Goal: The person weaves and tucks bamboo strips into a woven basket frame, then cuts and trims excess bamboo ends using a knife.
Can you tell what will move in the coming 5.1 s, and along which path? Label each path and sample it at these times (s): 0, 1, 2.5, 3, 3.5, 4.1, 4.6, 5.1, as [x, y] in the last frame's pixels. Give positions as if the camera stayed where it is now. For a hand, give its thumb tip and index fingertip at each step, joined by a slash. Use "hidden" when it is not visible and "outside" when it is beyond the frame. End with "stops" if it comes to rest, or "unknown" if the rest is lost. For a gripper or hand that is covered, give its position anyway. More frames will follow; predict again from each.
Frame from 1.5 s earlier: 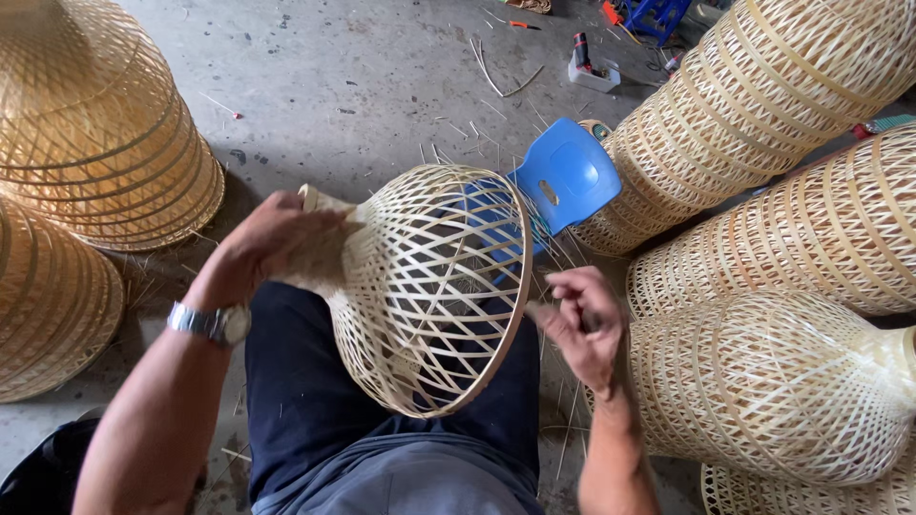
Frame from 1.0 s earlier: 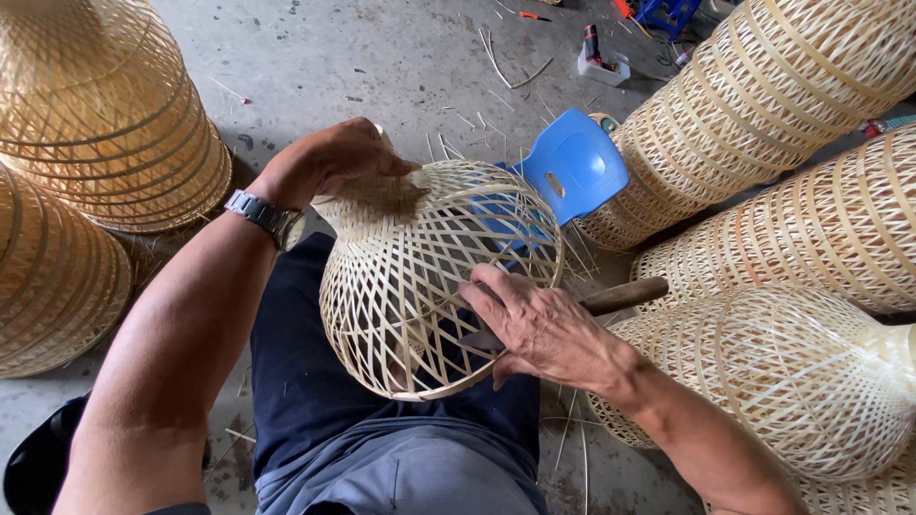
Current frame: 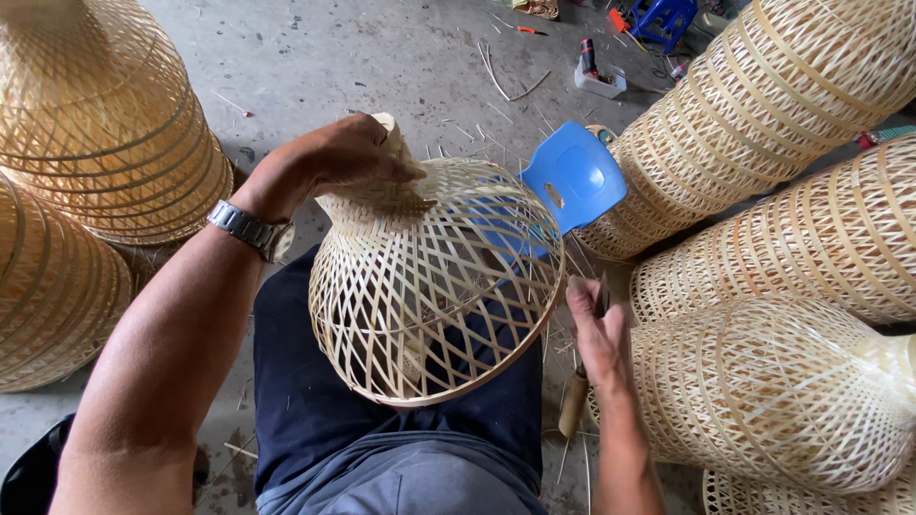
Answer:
woven bamboo basket frame: [429, 275] [400, 313] [404, 297] [390, 299] [376, 303] [365, 303] stops
wooden-handled knife: [581, 375] hidden [580, 313] [518, 377] [526, 375] [508, 381] [501, 362] [497, 363]
left hand: [420, 172]/[376, 182] [465, 228]/[448, 203] [276, 315]/[345, 282] [271, 332]/[352, 324] [269, 353]/[364, 329] [271, 367]/[359, 337] [274, 366]/[357, 334] [275, 365]/[351, 328]
right hand: [572, 290]/[567, 293] [477, 242]/[476, 224] [531, 252]/[539, 220] [408, 402]/[405, 346] [403, 420]/[411, 344] [391, 447]/[405, 350] [431, 401]/[413, 360] [423, 430]/[406, 363]

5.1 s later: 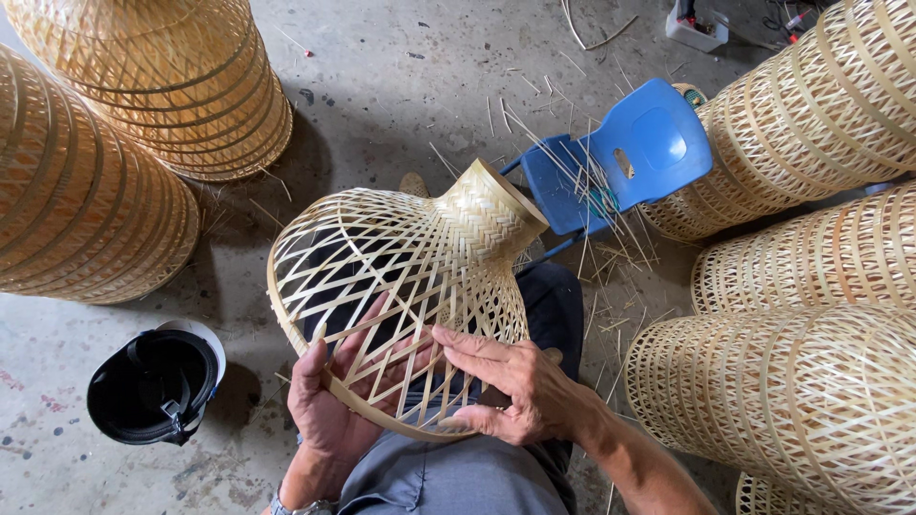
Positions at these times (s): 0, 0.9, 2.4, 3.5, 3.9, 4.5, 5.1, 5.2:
wooden-handled knife: [544, 362] [549, 357] [558, 370] [557, 338] [538, 314] [567, 317] [587, 309] [584, 316]
left hand: [315, 337]/[392, 304] [324, 344]/[388, 301] [331, 355]/[381, 299] [315, 356]/[376, 283] [327, 370]/[379, 297] [318, 341]/[371, 273] [273, 287]/[345, 245] [259, 309]/[368, 264]
right hand: [458, 421]/[447, 349] [434, 418]/[433, 326] [441, 439]/[439, 311] [431, 415]/[420, 275] [403, 407]/[398, 245] [425, 353]/[445, 238] [526, 225]/[549, 237] [528, 225]/[560, 243]

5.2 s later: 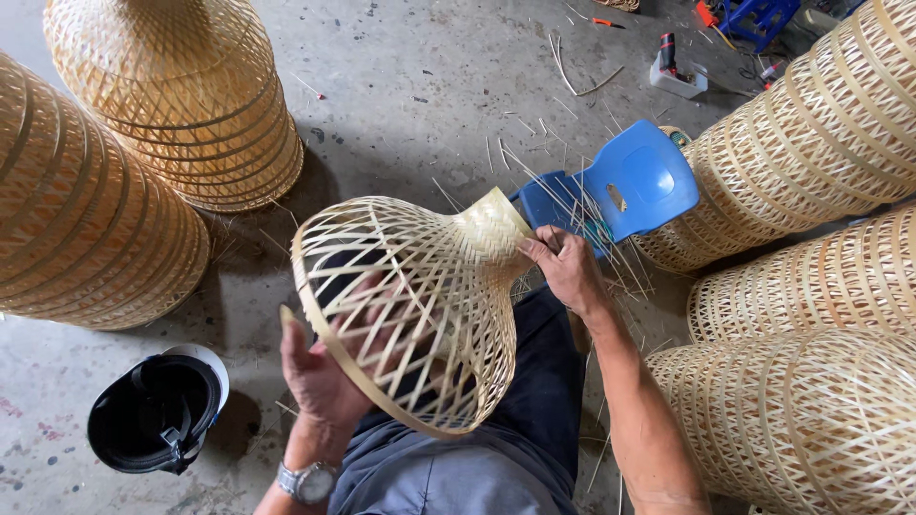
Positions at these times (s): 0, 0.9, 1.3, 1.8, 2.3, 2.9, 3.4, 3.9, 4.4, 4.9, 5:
woven bamboo basket frame: [418, 298] [414, 286] [409, 289] [409, 289] [411, 288] [411, 286] [414, 298] [420, 302] [434, 293] [426, 284] [427, 282]
wooden-handled knife: [577, 326] [541, 339] [537, 341] [535, 329] [542, 332] [539, 335] [500, 331] [522, 333] [542, 335] [561, 337] [548, 337]
left hand: [275, 315]/[375, 274] [345, 333]/[394, 297] [349, 329]/[393, 292] [356, 341]/[385, 287] [363, 354]/[378, 288] [357, 352]/[382, 284] [348, 333]/[381, 277] [332, 314]/[379, 263] [322, 306]/[396, 277] [363, 307]/[400, 275] [365, 308]/[399, 277]
right hand: [522, 241]/[552, 258] [429, 389]/[434, 294] [432, 397]/[431, 301] [420, 407]/[424, 274] [419, 424]/[431, 284] [417, 429]/[432, 284] [447, 341]/[470, 266] [535, 253]/[568, 219] [542, 241]/[567, 270] [449, 353]/[460, 281] [434, 377]/[440, 285]

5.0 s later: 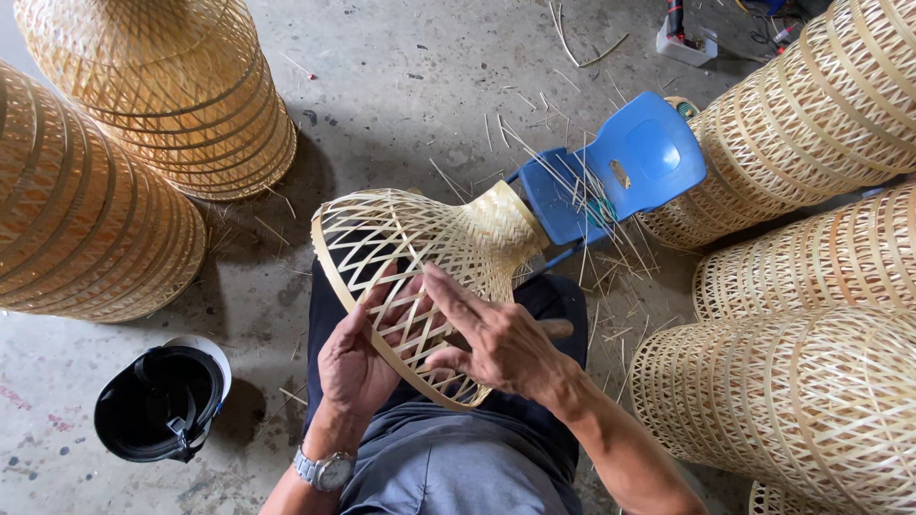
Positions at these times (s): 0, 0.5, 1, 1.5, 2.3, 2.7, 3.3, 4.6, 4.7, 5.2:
woven bamboo basket frame: [422, 275] [426, 279] [431, 288] [441, 284] [425, 276] [430, 275] [436, 276] [418, 275] stops
wooden-handled knife: [547, 330] [544, 347] hidden hidden [548, 331] [551, 339] [550, 347] [544, 350] [541, 350] [537, 355]
left hand: [360, 303]/[395, 270] [357, 310]/[402, 275] [318, 274]/[370, 242] [371, 304]/[404, 277] [369, 323]/[401, 288] [375, 325]/[404, 289] [377, 325]/[404, 286] [354, 305]/[377, 264] [370, 318]/[377, 269] [394, 344]/[388, 286]
right hand: [431, 372]/[434, 279] [420, 361]/[433, 259] [532, 237]/[551, 233] [537, 230]/[566, 209] [431, 376]/[433, 286] [434, 383]/[439, 292] [433, 381]/[441, 293] [433, 370]/[442, 297] [435, 368]/[443, 300] [422, 377]/[428, 307]

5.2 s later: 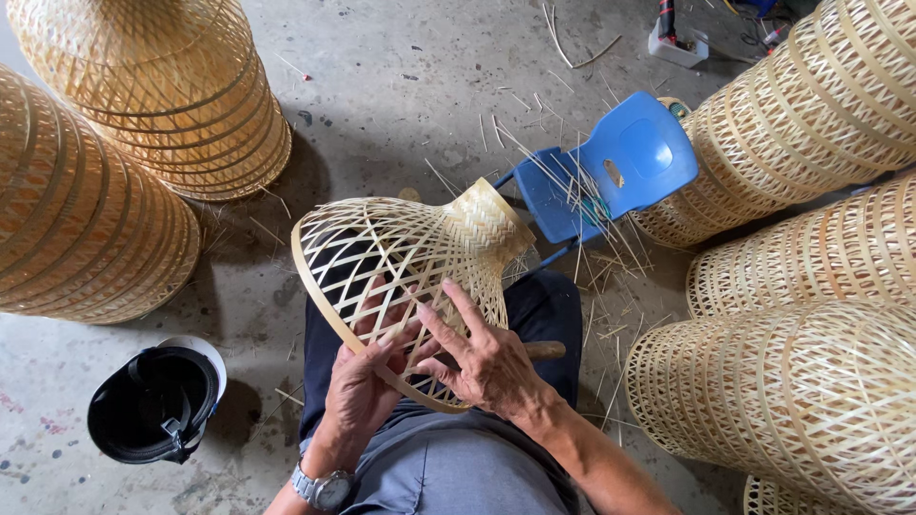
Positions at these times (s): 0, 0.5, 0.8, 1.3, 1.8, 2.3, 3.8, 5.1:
woven bamboo basket frame: [409, 275] [409, 276] [404, 270] [408, 259] [407, 266] [401, 266] [385, 264] [388, 265]
wooden-handled knife: [532, 351] [533, 360] [537, 361] [551, 350] [532, 342] [519, 345] [505, 345] [504, 338]
left hand: [390, 341]/[384, 283] [385, 339]/[384, 295] [380, 328]/[378, 286] [364, 290]/[365, 248] [353, 305]/[362, 259] [356, 320]/[353, 261] [330, 324]/[345, 272] [353, 330]/[361, 279]
right hand: [419, 374]/[424, 304] [418, 374]/[422, 303] [423, 372]/[425, 302] [448, 324]/[451, 288] [424, 346]/[438, 288] [420, 359]/[425, 307] [384, 379]/[405, 300] [369, 378]/[391, 277]

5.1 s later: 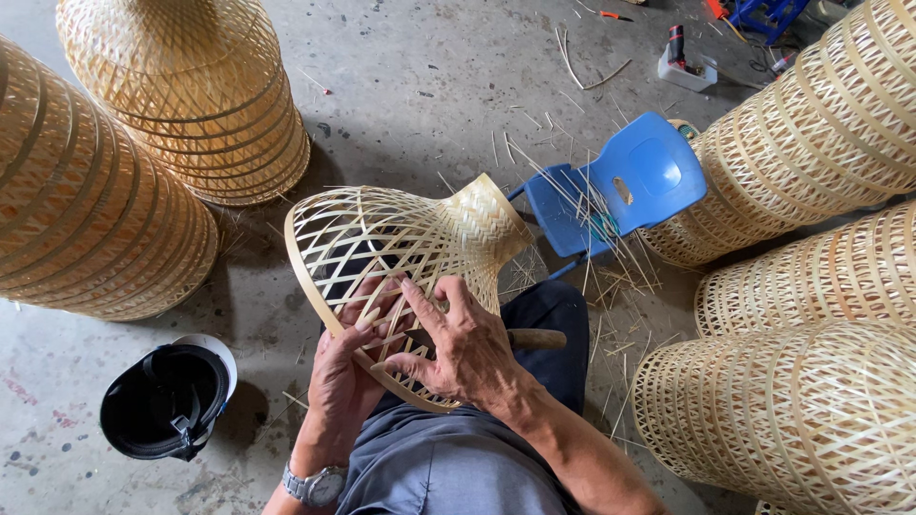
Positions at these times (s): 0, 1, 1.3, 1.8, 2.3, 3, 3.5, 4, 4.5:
woven bamboo basket frame: [404, 266] [391, 277] [432, 271] [446, 263] [441, 261] [452, 260] [459, 265] stops
wooden-handled knife: [515, 339] [529, 233] [551, 212] [560, 198] [557, 201] [586, 242] [591, 260] [582, 395] [582, 382]
left hand: [369, 328]/[377, 280] [291, 270]/[329, 231] [331, 290]/[378, 255] [362, 264]/[400, 242] [361, 261]/[397, 241] [366, 246]/[419, 239] [371, 246]/[429, 248] [360, 245]/[414, 244] [365, 244]/[421, 245]
right hand: [384, 375]/[407, 278] [494, 219]/[507, 228] [518, 205]/[531, 216] [530, 193]/[546, 207] [524, 194]/[541, 206] [555, 224]/[562, 239] [563, 237]/[575, 245] [614, 311]/[579, 317] [594, 325]/[566, 318]

